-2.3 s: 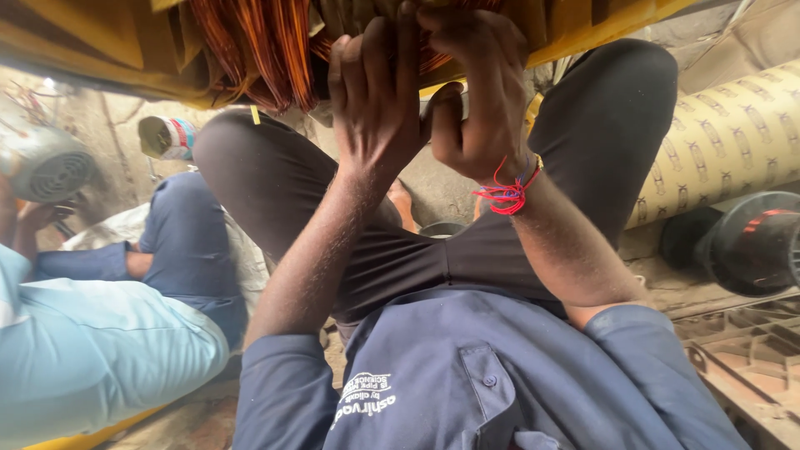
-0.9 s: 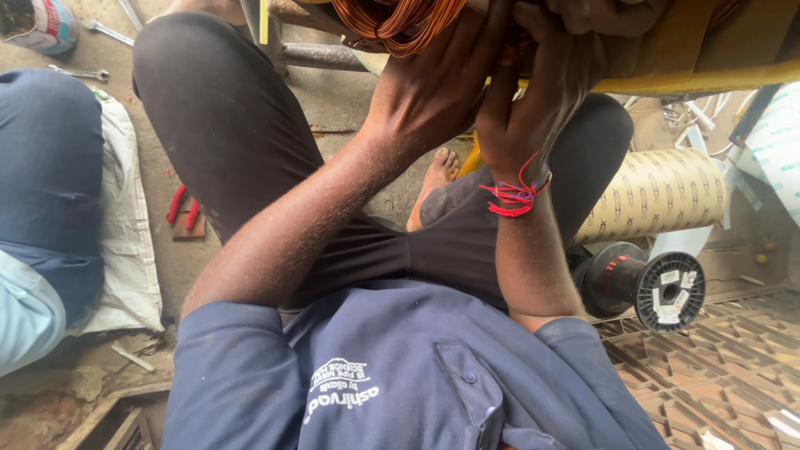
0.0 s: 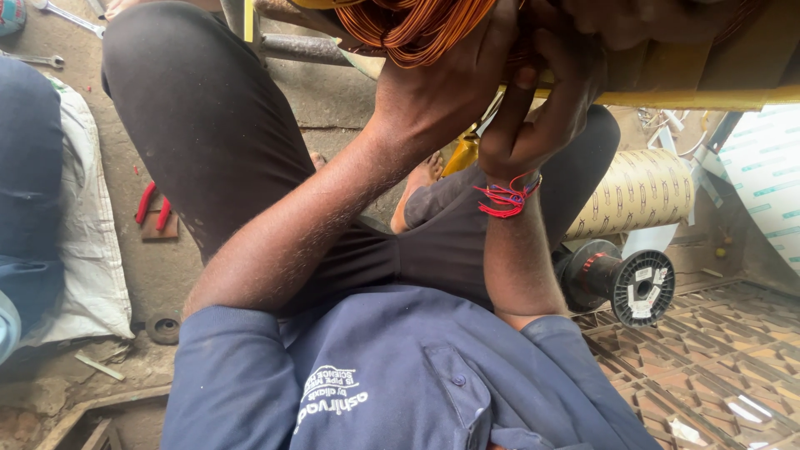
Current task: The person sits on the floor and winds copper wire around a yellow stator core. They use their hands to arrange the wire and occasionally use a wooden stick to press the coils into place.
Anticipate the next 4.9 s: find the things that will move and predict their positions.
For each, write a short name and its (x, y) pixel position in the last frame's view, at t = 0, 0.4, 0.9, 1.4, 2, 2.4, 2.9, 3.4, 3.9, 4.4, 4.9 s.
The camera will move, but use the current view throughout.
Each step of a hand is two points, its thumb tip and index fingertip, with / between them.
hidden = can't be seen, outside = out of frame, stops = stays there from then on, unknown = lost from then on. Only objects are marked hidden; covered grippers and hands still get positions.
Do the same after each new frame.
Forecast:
left hand: (502, 50)/outside (498, 51)/outside (508, 49)/(505, 4) (502, 49)/(504, 7) (498, 59)/(500, 5) (499, 61)/(504, 22) (495, 64)/(502, 14) (483, 52)/(491, 5) (482, 43)/outside (472, 44)/(480, 4) (494, 38)/outside
right hand: (529, 64)/(541, 32) (527, 66)/(535, 37) (527, 68)/(532, 40) (526, 70)/(531, 43) (527, 71)/(533, 44) (528, 72)/(534, 41) (526, 69)/(533, 37) (503, 48)/(532, 3) (506, 54)/(531, 11) (505, 76)/(537, 20) (528, 77)/(568, 47)

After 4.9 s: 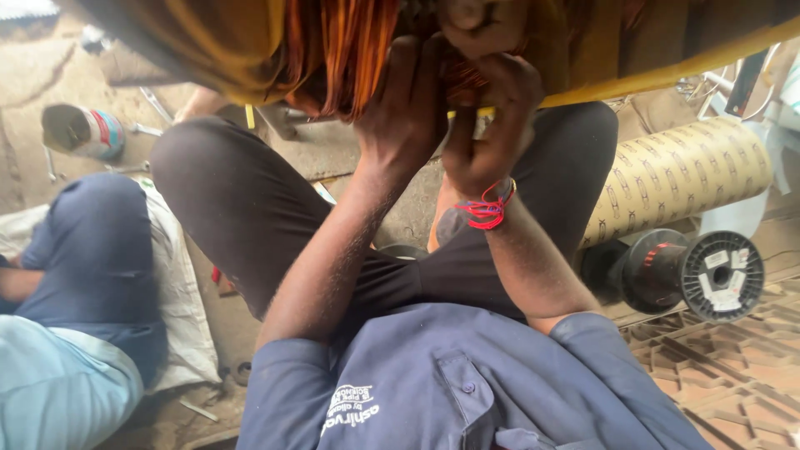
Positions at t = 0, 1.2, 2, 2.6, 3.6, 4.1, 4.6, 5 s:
wooden stick: hidden hidden hidden hidden hidden (510, 241) (510, 241) (548, 240)
left hand: (438, 71)/(429, 33) (439, 86)/(434, 46) (490, 109)/(430, 27) (486, 113)/(441, 37) (474, 162)/(428, 44) (421, 185)/(374, 76) unknown
right hand: (472, 97)/(495, 64) (447, 82)/(469, 38) (421, 104)/(437, 47) (425, 95)/(439, 38) (449, 109)/(462, 60) (572, 245)/(571, 246) (466, 266)/(484, 265) (499, 269)/(518, 260)

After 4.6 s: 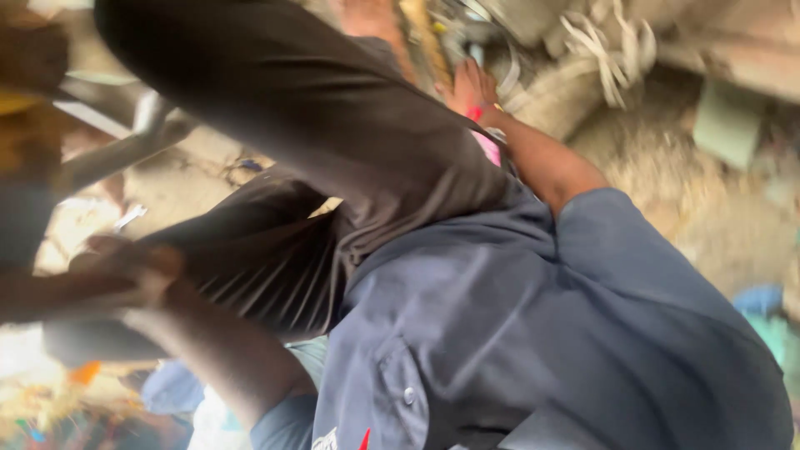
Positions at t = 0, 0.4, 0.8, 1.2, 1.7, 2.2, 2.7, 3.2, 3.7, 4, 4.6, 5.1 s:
wooden stick: (428, 45) outside (124, 330) (67, 409) (155, 324) (134, 343) (69, 441) (135, 400) (238, 276) (283, 250) (196, 317) (200, 288)
hammer with grey metal handle: (475, 45) hidden hidden hidden hidden hidden hidden hidden (487, 55) (506, 36) outside outside
right hand: (434, 79)/(455, 56) (465, 55)/(480, 20) (409, 180)/(371, 152) (293, 206)/(201, 157) (349, 179)/(264, 118) (330, 192)/(246, 133) (231, 222)/(107, 205) (219, 297)/(81, 278) (471, 44)/(504, 25) (439, 64)/(462, 44) outside (99, 146)/outside

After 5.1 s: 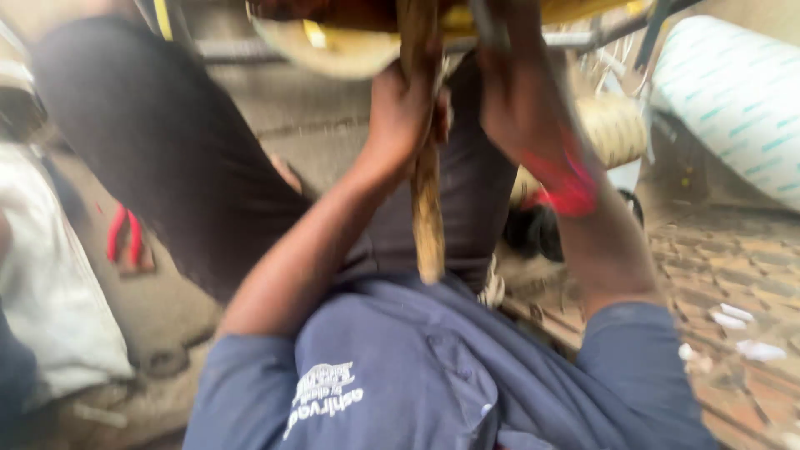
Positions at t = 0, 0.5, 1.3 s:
wooden stick: (424, 144) (481, 132) hidden
hammer with grey metal handle: (491, 25) (588, 144) hidden
left hand: (438, 34)/(444, 82) (495, 107)/(491, 106) outside
right hand: (496, 62)/(528, 12) (507, 202)/(565, 136) (441, 235)/(459, 223)

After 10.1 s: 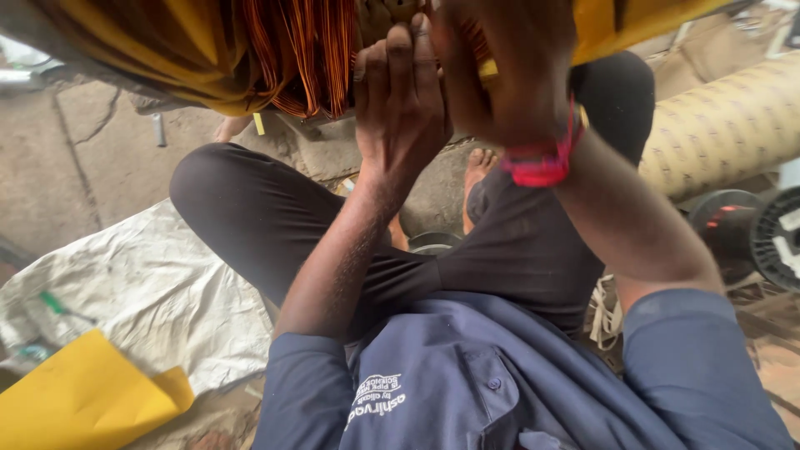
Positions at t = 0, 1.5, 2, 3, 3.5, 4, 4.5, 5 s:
left hand: (435, 66)/(413, 19) (409, 77)/(401, 35) (437, 31)/(427, 9) (399, 52)/(391, 40) (403, 135)/(369, 89) (398, 140)/(379, 98) (438, 101)/(392, 43) (428, 54)/(403, 8)

